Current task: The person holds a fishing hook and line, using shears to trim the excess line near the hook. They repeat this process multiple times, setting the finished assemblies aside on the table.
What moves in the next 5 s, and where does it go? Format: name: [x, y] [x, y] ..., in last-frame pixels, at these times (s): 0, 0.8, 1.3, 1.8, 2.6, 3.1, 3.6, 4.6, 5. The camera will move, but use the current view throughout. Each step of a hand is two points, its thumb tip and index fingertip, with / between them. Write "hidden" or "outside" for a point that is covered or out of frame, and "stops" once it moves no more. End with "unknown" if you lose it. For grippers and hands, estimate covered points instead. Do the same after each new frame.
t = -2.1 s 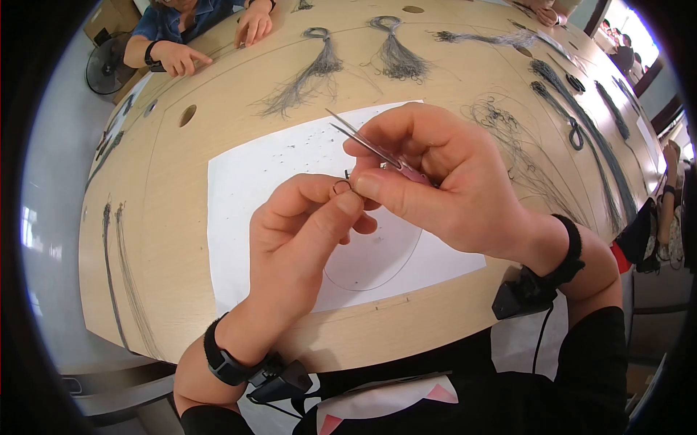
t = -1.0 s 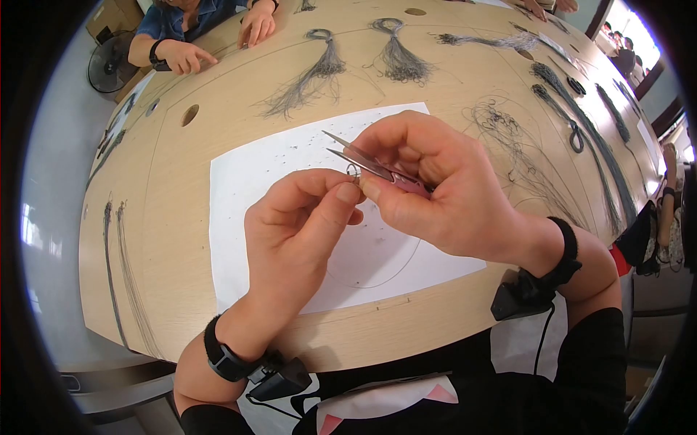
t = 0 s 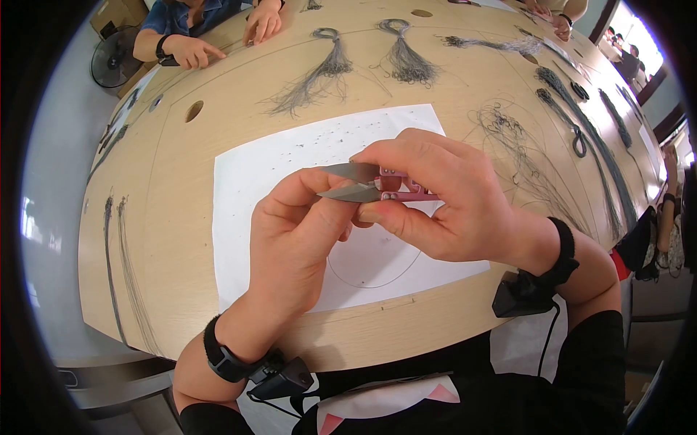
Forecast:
pink-handled thread shears: [382, 184] [392, 174] [387, 183] [384, 183] [415, 168] [407, 171] [405, 177] [387, 179] [400, 166]
fishing hook with line: [346, 182] [341, 167] [350, 182] [355, 182] [362, 181] [364, 181] [364, 181] [347, 176] [351, 171]
left hand: [345, 190]/[355, 190] [338, 180]/[345, 179] [345, 199]/[348, 183] [348, 191]/[347, 186] [359, 199]/[358, 194] [363, 200]/[368, 194] [351, 189]/[364, 197] [328, 180]/[354, 184] [335, 180]/[350, 185]
right hand: [377, 208]/[373, 171] [381, 204]/[381, 159] [377, 210]/[376, 174] [377, 207]/[380, 173] [394, 186]/[383, 153] [394, 184]/[384, 150] [393, 189]/[382, 151] [377, 210]/[377, 171] [378, 196]/[387, 155]

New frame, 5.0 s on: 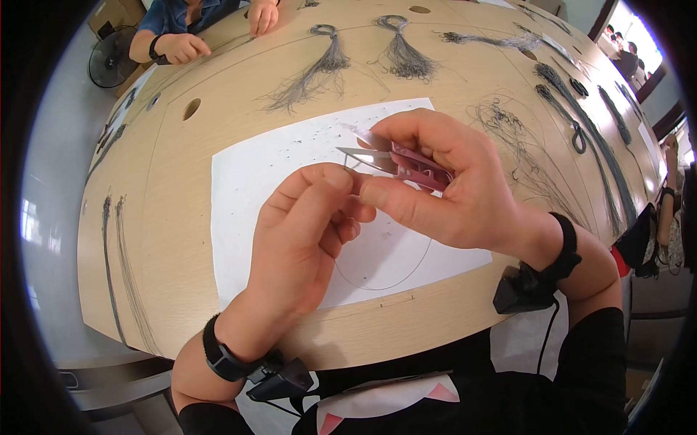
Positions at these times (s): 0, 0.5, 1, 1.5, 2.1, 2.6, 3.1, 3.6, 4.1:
pink-handled thread shears: [397, 160] [403, 177] [397, 160] [389, 166] [388, 165] [387, 172] stops
fishing hook with line: [347, 165] [360, 175] [336, 160] [326, 156] [326, 159] [340, 168] [345, 174] [349, 172] [352, 171]
left hand: [331, 175]/[347, 180] [361, 198]/[369, 192] [328, 173]/[347, 175] [314, 163]/[341, 163] [316, 165]/[337, 169] [334, 183]/[346, 178] [339, 192]/[349, 187] [338, 189]/[345, 189] [335, 180]/[346, 183]
right hand: [375, 191]/[384, 149] [386, 198]/[384, 168] [376, 193]/[381, 153] [370, 199]/[381, 161] [375, 188]/[379, 167] [366, 202]/[378, 179] [365, 208]/[382, 182] [366, 206]/[392, 188] [366, 211]/[380, 174]

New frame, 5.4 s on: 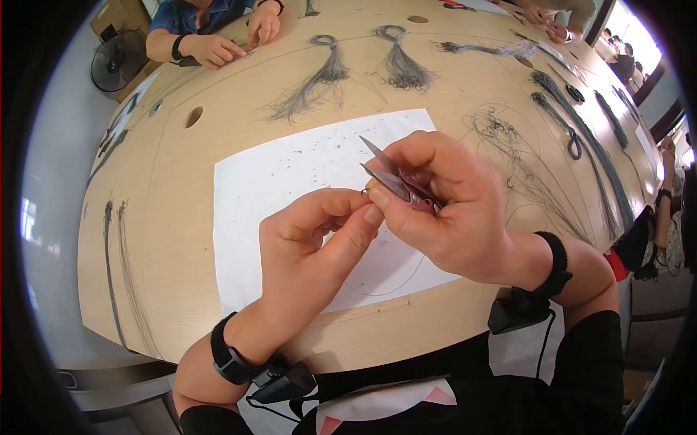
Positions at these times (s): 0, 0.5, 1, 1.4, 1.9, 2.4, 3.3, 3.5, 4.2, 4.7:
pink-handled thread shears: [405, 185] [410, 175] [389, 182] [386, 194] [384, 183] [406, 177] [388, 189] [384, 188] [398, 179] [392, 173]
fishing hook with line: [366, 194] [352, 184] [342, 181] [358, 197] [354, 190] [357, 189] [347, 188] [347, 187] [358, 187] [337, 177]
left hand: [372, 215]/[372, 208] [350, 202]/[355, 194] [336, 199]/[349, 191] [348, 213]/[357, 198] [344, 207]/[353, 200] [354, 206]/[360, 202] [342, 201]/[352, 196] [338, 198]/[347, 192] [352, 204]/[358, 203] [331, 196]/[342, 194]
right hand: [381, 208]/[384, 164] [386, 186]/[383, 157] [382, 208]/[373, 170] [376, 220]/[374, 185] [371, 209]/[374, 178] [386, 194]/[378, 161] [377, 215]/[377, 184] [372, 215]/[375, 185] [377, 204]/[372, 164] [381, 204]/[377, 166]

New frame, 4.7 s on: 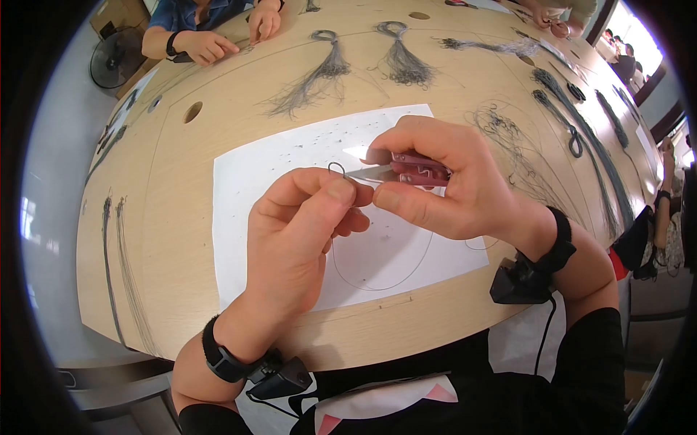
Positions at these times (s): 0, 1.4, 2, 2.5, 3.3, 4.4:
pink-handled thread shears: [396, 166] [402, 169] [396, 174] [390, 176] [393, 160] [414, 148]
fishing hook with line: [341, 170] [362, 180] [344, 166] [349, 170] [343, 165] [353, 170]
left hand: [335, 189]/[346, 187] [363, 199]/[368, 194] [339, 183]/[354, 182] [346, 194]/[357, 180] [345, 182]/[355, 182] [348, 188]/[358, 184]
right hand: [386, 197]/[381, 160] [388, 191]/[383, 152] [384, 203]/[377, 166] [376, 204]/[377, 169] [379, 195]/[380, 160] [391, 167]/[383, 139]

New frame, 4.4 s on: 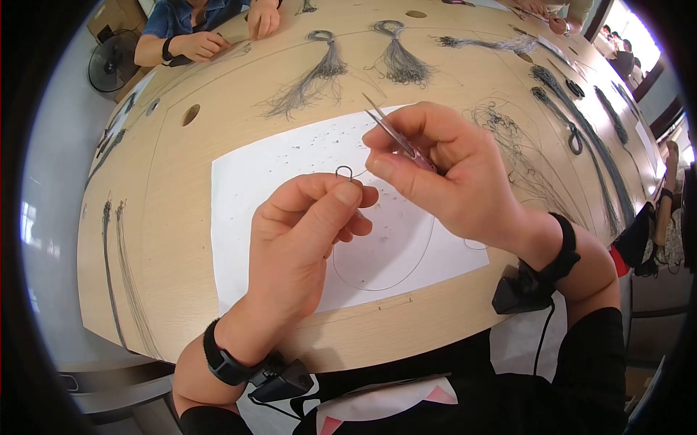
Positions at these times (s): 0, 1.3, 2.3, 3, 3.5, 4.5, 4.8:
pink-handled thread shears: [409, 148] [379, 177] [392, 163] [381, 175] [395, 151] [384, 168] [402, 143]
fishing hook with line: [348, 172] [334, 165] [331, 163] [343, 170] [337, 167] [337, 167] [344, 170]
left hand: [344, 190]/[353, 186] [332, 187]/[344, 180] [325, 183]/[337, 181] [337, 188]/[347, 184] [334, 184]/[345, 181] [336, 185]/[344, 185] [340, 191]/[350, 189]
right hand: [387, 168]/[378, 139] [371, 200]/[370, 174] [380, 192]/[378, 157] [370, 207]/[369, 169] [375, 178]/[376, 154] [369, 196]/[367, 167] [376, 166]/[376, 144]

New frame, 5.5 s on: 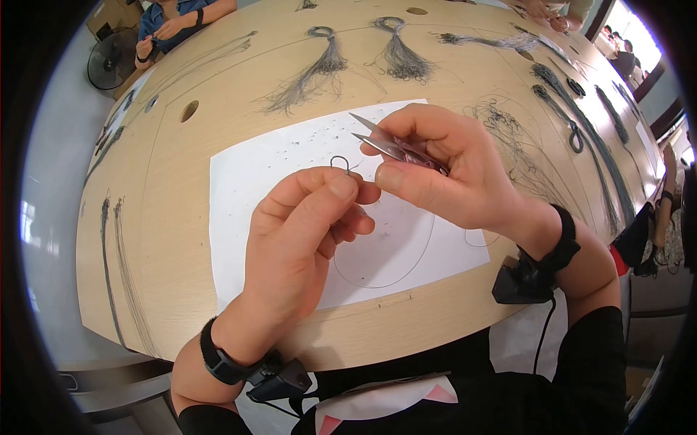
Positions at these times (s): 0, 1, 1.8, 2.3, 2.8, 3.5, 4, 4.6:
pink-handled thread shears: [403, 149] [383, 171] [396, 144] [401, 163] [394, 170] [389, 176] [397, 149] [386, 175]
fishing hook with line: [344, 163] [346, 162] [346, 165] [342, 163] [348, 169] [353, 176] [347, 165] [349, 171]
left hand: [334, 178]/[348, 185] [338, 184]/[357, 174] [340, 184]/[353, 177] [336, 184]/[346, 179] [338, 191]/[353, 190] [342, 194]/[358, 189] [340, 186]/[355, 183] [344, 189]/[352, 181]
right hand: [391, 176]/[382, 148] [371, 203]/[370, 166] [377, 174]/[378, 152] [385, 187]/[379, 153] [383, 208]/[381, 162] [380, 205]/[377, 167] [382, 186]/[381, 150] [375, 207]/[378, 169]

